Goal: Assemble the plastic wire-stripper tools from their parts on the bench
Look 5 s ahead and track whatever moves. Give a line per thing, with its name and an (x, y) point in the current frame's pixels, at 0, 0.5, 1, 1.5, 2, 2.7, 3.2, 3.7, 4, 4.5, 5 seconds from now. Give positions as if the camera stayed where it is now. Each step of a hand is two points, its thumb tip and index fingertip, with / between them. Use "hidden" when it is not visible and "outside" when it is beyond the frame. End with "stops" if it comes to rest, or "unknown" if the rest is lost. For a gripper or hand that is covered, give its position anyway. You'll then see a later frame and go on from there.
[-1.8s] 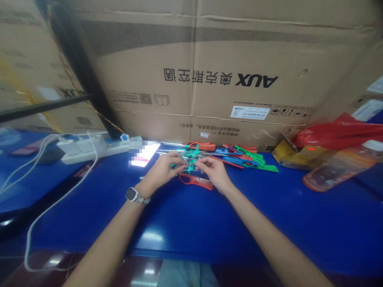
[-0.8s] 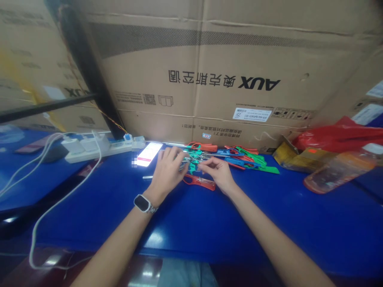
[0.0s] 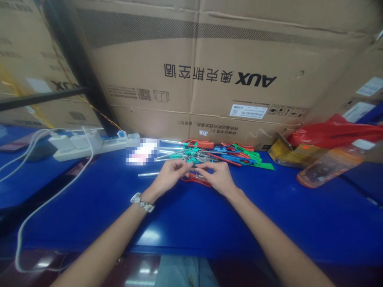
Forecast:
green plastic trigger: hidden hidden hidden hidden hidden hidden (192, 157) (190, 169) (190, 165) (186, 168) (188, 167)
left hand: (194, 164)/(189, 174) (176, 155)/(175, 158) (188, 176)/(190, 177) (189, 179)/(191, 179) (189, 184)/(188, 184) (175, 167)/(180, 168) (182, 168)/(182, 169) (188, 172)/(197, 169) (189, 168)/(192, 164) (190, 161)/(185, 163) (186, 162)/(188, 169)
right hand: (195, 169)/(193, 168) (195, 177)/(191, 177) (193, 178)/(191, 181) (193, 179)/(191, 180) (195, 185)/(188, 181) (194, 160)/(196, 165) (194, 161)/(194, 162) (189, 173)/(193, 171) (190, 165)/(194, 166) (187, 173)/(187, 163) (189, 165)/(190, 171)

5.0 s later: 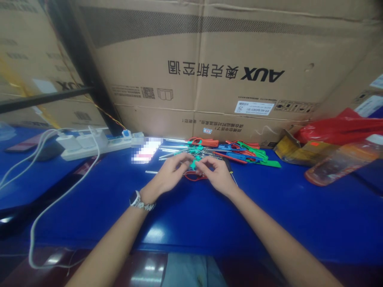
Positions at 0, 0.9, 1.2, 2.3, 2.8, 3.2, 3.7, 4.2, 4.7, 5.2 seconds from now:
green plastic trigger: (194, 165) (196, 167) (196, 169) (194, 174) stops
thin metal wire rod: hidden (190, 165) (190, 167) (191, 172) (193, 171) (191, 172) stops
left hand: (192, 160)/(194, 167) (193, 168)/(196, 164) (191, 169)/(197, 166) (187, 172)/(192, 175) (189, 172)/(193, 176) (191, 175)/(191, 172) (188, 179)/(186, 177) (188, 177)/(186, 178) stops
right hand: (196, 163)/(196, 169) (197, 159)/(201, 176) (196, 161)/(200, 176) (202, 177)/(200, 178) (202, 178)/(201, 178) (193, 179)/(196, 173) (196, 178)/(196, 173) (196, 177)/(196, 175) stops

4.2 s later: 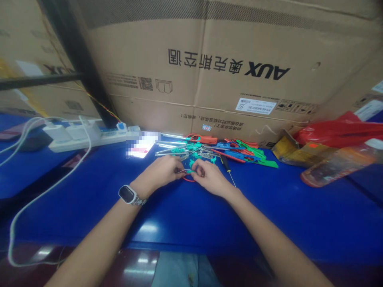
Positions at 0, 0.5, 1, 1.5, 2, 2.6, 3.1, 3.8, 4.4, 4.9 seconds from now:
red plastic handle shell: (191, 177) (192, 176) (191, 176) (190, 175) (191, 174) (193, 175) (196, 176) (198, 177) (201, 176) (201, 176)
left hand: (184, 173)/(183, 175) (184, 173)/(183, 175) (181, 173)/(182, 174) (181, 172)/(182, 173) (183, 168)/(183, 172) (183, 176)/(186, 174) (184, 171)/(188, 173) (188, 172)/(190, 168) (187, 169)/(193, 172) (187, 168)/(189, 170)

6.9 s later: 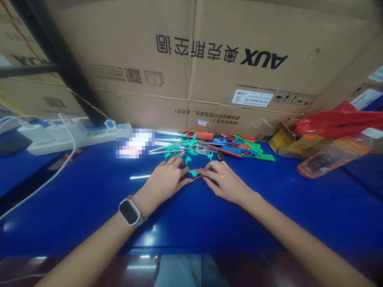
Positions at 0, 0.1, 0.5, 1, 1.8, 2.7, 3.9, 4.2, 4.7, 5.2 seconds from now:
red plastic handle shell: (197, 176) (198, 175) (201, 174) (203, 174) (203, 173) (204, 171) (203, 173) (202, 173) (193, 173) (189, 173)
left hand: (191, 179)/(188, 171) (192, 179)/(188, 172) (199, 180)/(197, 168) (200, 178)/(198, 175) (200, 178)/(199, 175) (198, 178)/(203, 172) (198, 178)/(198, 172) (197, 177)/(198, 169) (190, 177)/(190, 165) (180, 171)/(185, 171)
right hand: (205, 178)/(197, 175) (207, 181)/(199, 176) (207, 178)/(201, 178) (207, 172)/(204, 175) (212, 171)/(207, 176) (208, 170)/(205, 168) (206, 178)/(206, 170) (206, 172)/(206, 172) (193, 166)/(193, 166) (189, 171)/(187, 172)

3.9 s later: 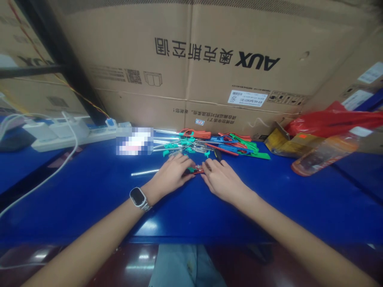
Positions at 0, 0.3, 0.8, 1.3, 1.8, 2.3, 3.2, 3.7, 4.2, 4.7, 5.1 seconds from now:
red plastic handle shell: (199, 170) (198, 170) (190, 170) (186, 170) (185, 171) (184, 172) (185, 170) (184, 169) (183, 167) (180, 166) (180, 165)
thin metal wire rod: hidden hidden hidden (179, 167) (171, 168) (171, 167) (180, 164) (177, 164) (179, 163) (174, 163) (173, 162)
silver metal tube: (145, 172) (145, 172) (145, 172) (145, 172) (145, 172) (145, 172) (145, 172) (148, 164) (149, 163) (139, 161) (139, 159)
left hand: (194, 174)/(194, 169) (194, 173)/(194, 166) (186, 173)/(186, 162) (177, 167)/(182, 168) (171, 171)/(176, 167) (166, 169)/(177, 167) (178, 168)/(180, 169) (170, 166)/(174, 167) (169, 164)/(173, 163) (167, 162)/(172, 162) (166, 163)/(171, 162)
right hand: (202, 174)/(202, 167) (202, 168)/(203, 169) (190, 163)/(190, 163) (186, 167)/(184, 169) (186, 167)/(185, 169) (180, 165)/(179, 167) (184, 163)/(181, 165) (182, 163)/(175, 162) (184, 163)/(177, 163) (179, 166)/(176, 164) (181, 165)/(178, 166)

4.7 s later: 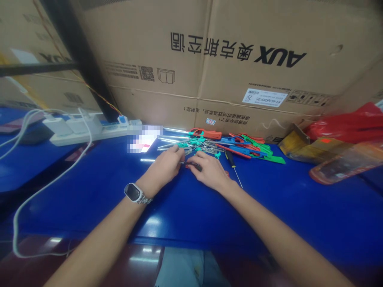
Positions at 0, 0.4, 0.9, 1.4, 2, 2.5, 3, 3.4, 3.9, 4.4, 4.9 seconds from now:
red plastic handle shell: (191, 167) (190, 166) (190, 167) (192, 169) (192, 169) (194, 173) stops
silver metal tube: (154, 161) (154, 158) (157, 157) (167, 168) (176, 164) (177, 163) stops
left hand: (177, 162)/(183, 162) (176, 162)/(181, 162) (178, 163)/(184, 162) (185, 169)/(189, 165) (178, 165)/(184, 165) (181, 165)/(186, 166) (184, 166)/(188, 165) (182, 165)/(183, 166) (184, 166)/(186, 166) (185, 168)/(185, 167) (184, 165)/(184, 165)
right hand: (190, 166)/(186, 164) (191, 166)/(189, 166) (190, 166)/(185, 166) (194, 168)/(191, 163) (191, 168)/(188, 167) (188, 167)/(189, 170) (189, 166)/(189, 168) (188, 167)/(187, 169) (189, 167)/(188, 169) stops

